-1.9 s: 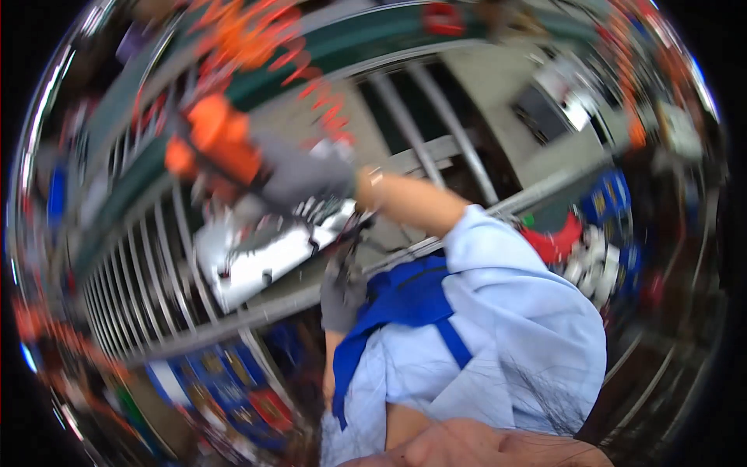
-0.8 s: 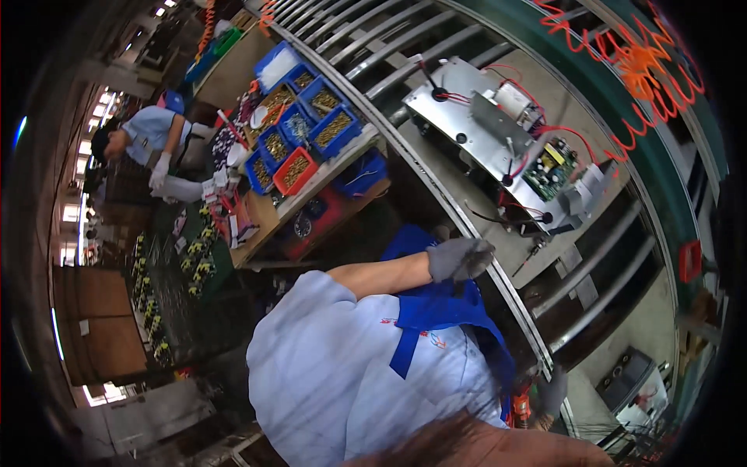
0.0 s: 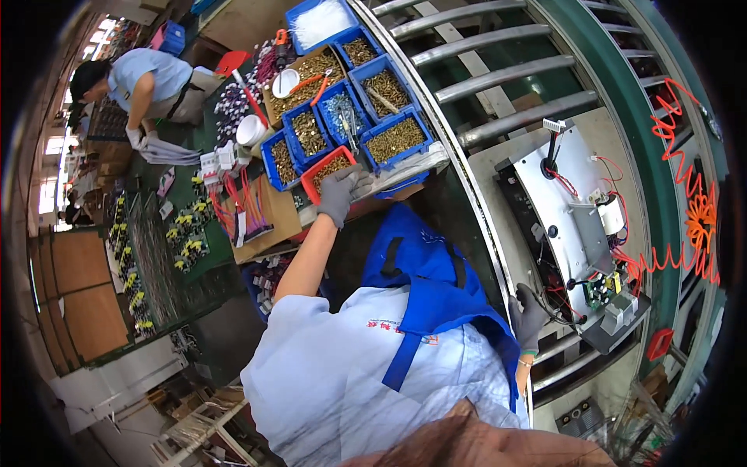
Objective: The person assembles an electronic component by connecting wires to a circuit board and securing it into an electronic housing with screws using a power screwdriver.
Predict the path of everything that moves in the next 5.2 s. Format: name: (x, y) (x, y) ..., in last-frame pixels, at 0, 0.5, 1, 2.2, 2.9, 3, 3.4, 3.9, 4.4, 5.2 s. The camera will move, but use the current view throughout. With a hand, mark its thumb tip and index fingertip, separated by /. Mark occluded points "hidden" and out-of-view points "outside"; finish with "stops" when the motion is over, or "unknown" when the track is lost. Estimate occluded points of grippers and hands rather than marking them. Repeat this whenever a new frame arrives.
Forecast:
metal electronic housing with circuit boards: (574, 233) (574, 233) (552, 226) (570, 202) (555, 210) (533, 206) (521, 206) (522, 207) (550, 212) (550, 212)
left hand: (354, 173)/(359, 167) (433, 154)/(440, 128) (470, 154)/(474, 149) (511, 111)/(515, 103) (498, 118)/(502, 105) (499, 118)/(502, 107) (495, 113)/(497, 106) (511, 119)/(512, 100) (586, 247)/(600, 240) (596, 249)/(607, 239)
right hand: (513, 298)/(521, 286) (533, 316)/(532, 316) (534, 302)/(538, 302) (586, 297)/(603, 290) (582, 300)/(607, 295) (606, 285)/(639, 280) (657, 239)/(653, 227) (639, 239)/(652, 232) (589, 263)/(586, 265) (594, 264)/(599, 260)

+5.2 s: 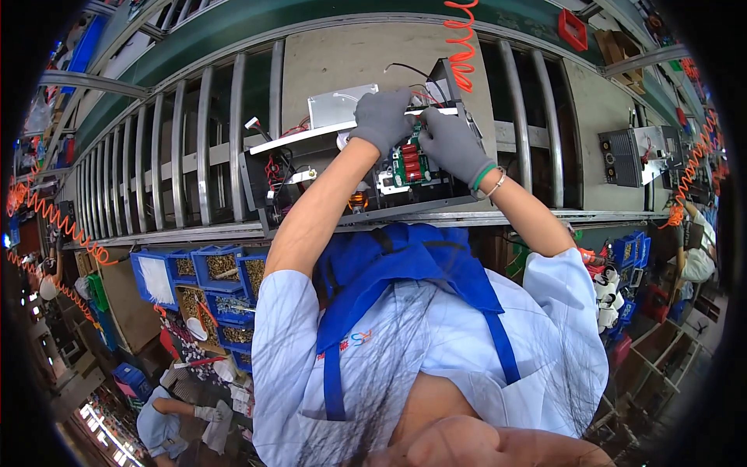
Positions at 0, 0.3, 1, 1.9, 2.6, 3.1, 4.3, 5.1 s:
left hand: (412, 121)/(406, 102) (409, 118)/(411, 105) (375, 160)/(371, 157) (347, 150)/(350, 147) (351, 178)/(349, 172) (359, 168)/(347, 164) (375, 200)/(374, 193) (367, 211)/(370, 202)
right hand: (424, 132)/(424, 121) (425, 143)/(429, 133) (425, 153)/(426, 143) (398, 174)/(398, 165) (404, 192)/(402, 183) (402, 194)/(402, 185) (387, 188)/(390, 206) (382, 210)/(370, 221)

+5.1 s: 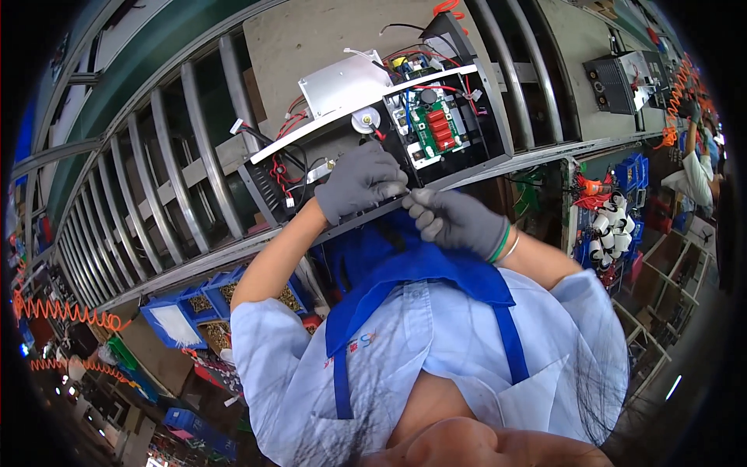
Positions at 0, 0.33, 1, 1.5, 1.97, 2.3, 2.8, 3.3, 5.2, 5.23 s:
short red wire with white connector: hidden hidden hidden hidden hidden hidden (661, 269) (597, 221) hidden hidden
left hand: (402, 194)/(401, 182) (404, 188)/(398, 180) (399, 184)/(387, 177) (383, 145)/(367, 130) (421, 125)/(399, 117) (436, 94)/(417, 84) (452, 96)/(443, 79) (555, 167)/(566, 158) (392, 161)/(376, 162) (397, 164)/(384, 161)
right hand: (419, 190)/(408, 204) (423, 191)/(426, 197) (431, 177)/(448, 171) (572, 194)/(575, 191) (600, 267)/(600, 270) (611, 280)/(608, 282) (670, 269)/(667, 266) (628, 203)/(608, 194) (427, 171)/(422, 158) (424, 172)/(421, 160)

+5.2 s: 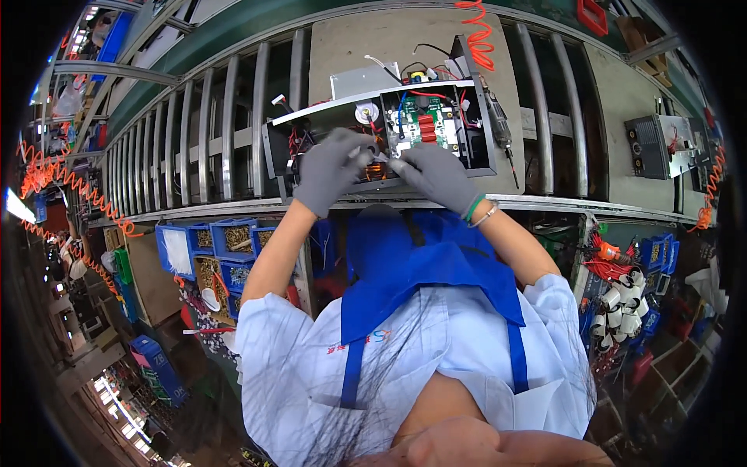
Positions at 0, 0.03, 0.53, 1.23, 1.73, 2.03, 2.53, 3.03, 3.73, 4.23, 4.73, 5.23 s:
left hand: (367, 148)/(358, 149) (371, 152)/(365, 150) (382, 168)/(385, 162) (378, 182)/(370, 177) (380, 172)/(380, 160) (382, 165)/(380, 155) (376, 147)/(373, 143) (389, 156)/(390, 149) (370, 154)/(371, 158) (377, 163)/(380, 162) (381, 157)/(380, 157) (374, 167)/(374, 162)
right hand: (398, 166)/(401, 156) (396, 166)/(400, 159) (402, 179)/(415, 175) (407, 184)/(430, 183) (405, 186)/(427, 184) (404, 187)/(427, 183) (406, 181)/(426, 182) (416, 170)/(434, 179) (400, 147)/(404, 147) (384, 155)/(393, 177) (391, 155)/(399, 163) (382, 164)/(387, 188)

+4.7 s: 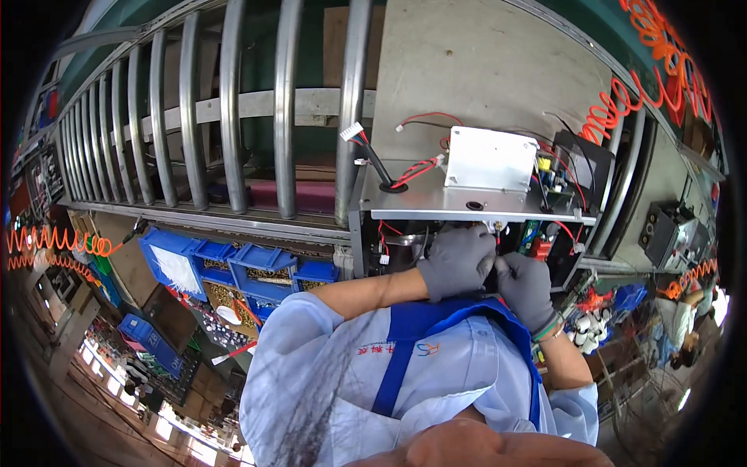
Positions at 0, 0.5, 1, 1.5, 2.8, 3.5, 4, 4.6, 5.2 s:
metal electronic housing with circuit boards: (479, 216) (479, 216) (479, 216) (479, 216) (496, 220) (489, 221) (467, 214) (474, 214) (474, 214)
gray pneumatic screwdriver with orange coiled hose: (577, 208) (577, 208) (577, 208) (577, 208) (577, 208) (577, 208) (577, 208) (599, 253) (625, 341)
left hand: (488, 261)/(485, 257) (480, 273)/(482, 268) (483, 269)/(487, 265) (475, 268)/(478, 261) (473, 247)/(478, 243) (448, 249)/(458, 229) (454, 249)/(462, 229) (256, 295)/(246, 296) (227, 274)/(224, 276)
right hand: (497, 261)/(500, 266) (488, 271)/(484, 291) (502, 291)/(521, 273) (491, 284)/(511, 279) (506, 291)/(520, 280) (523, 284)/(550, 260) (558, 248)/(572, 221) (595, 183)/(587, 178) (614, 430)/(623, 419)

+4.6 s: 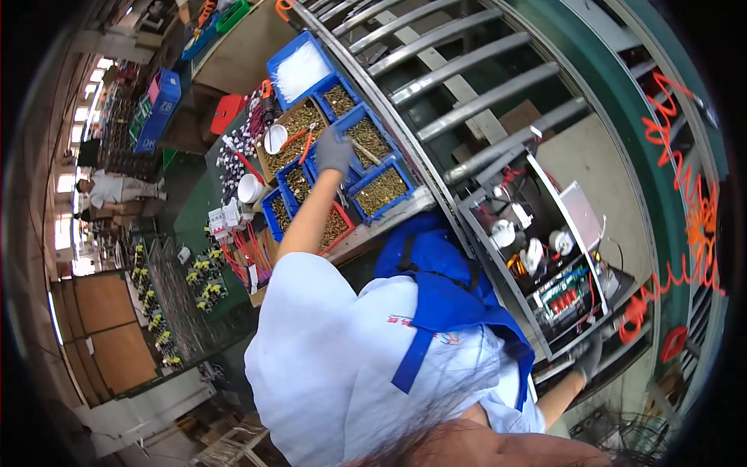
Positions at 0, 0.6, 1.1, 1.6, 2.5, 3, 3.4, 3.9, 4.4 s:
gray pneumatic screwdriver with orange coiled hose: (607, 338) (633, 356) (603, 379) (589, 430) (577, 419) (582, 400) (590, 401) (585, 397) (558, 456)
left hand: (352, 137)/(342, 130) (323, 119)/(315, 119) (309, 115)/(307, 115) (302, 121)/(304, 122) (300, 118)/(301, 117) (324, 113)/(306, 109) (308, 109)/(312, 115) (437, 143)/(451, 140) (571, 317)/(557, 324)
right hand: (597, 335)/(593, 330) (647, 400)/(662, 373) (610, 393)/(616, 401) (586, 437)/(607, 440) (613, 287)/(642, 278) (568, 438)/(615, 417) (592, 413)/(607, 411) (582, 403)/(612, 401) (552, 461)/(570, 466)

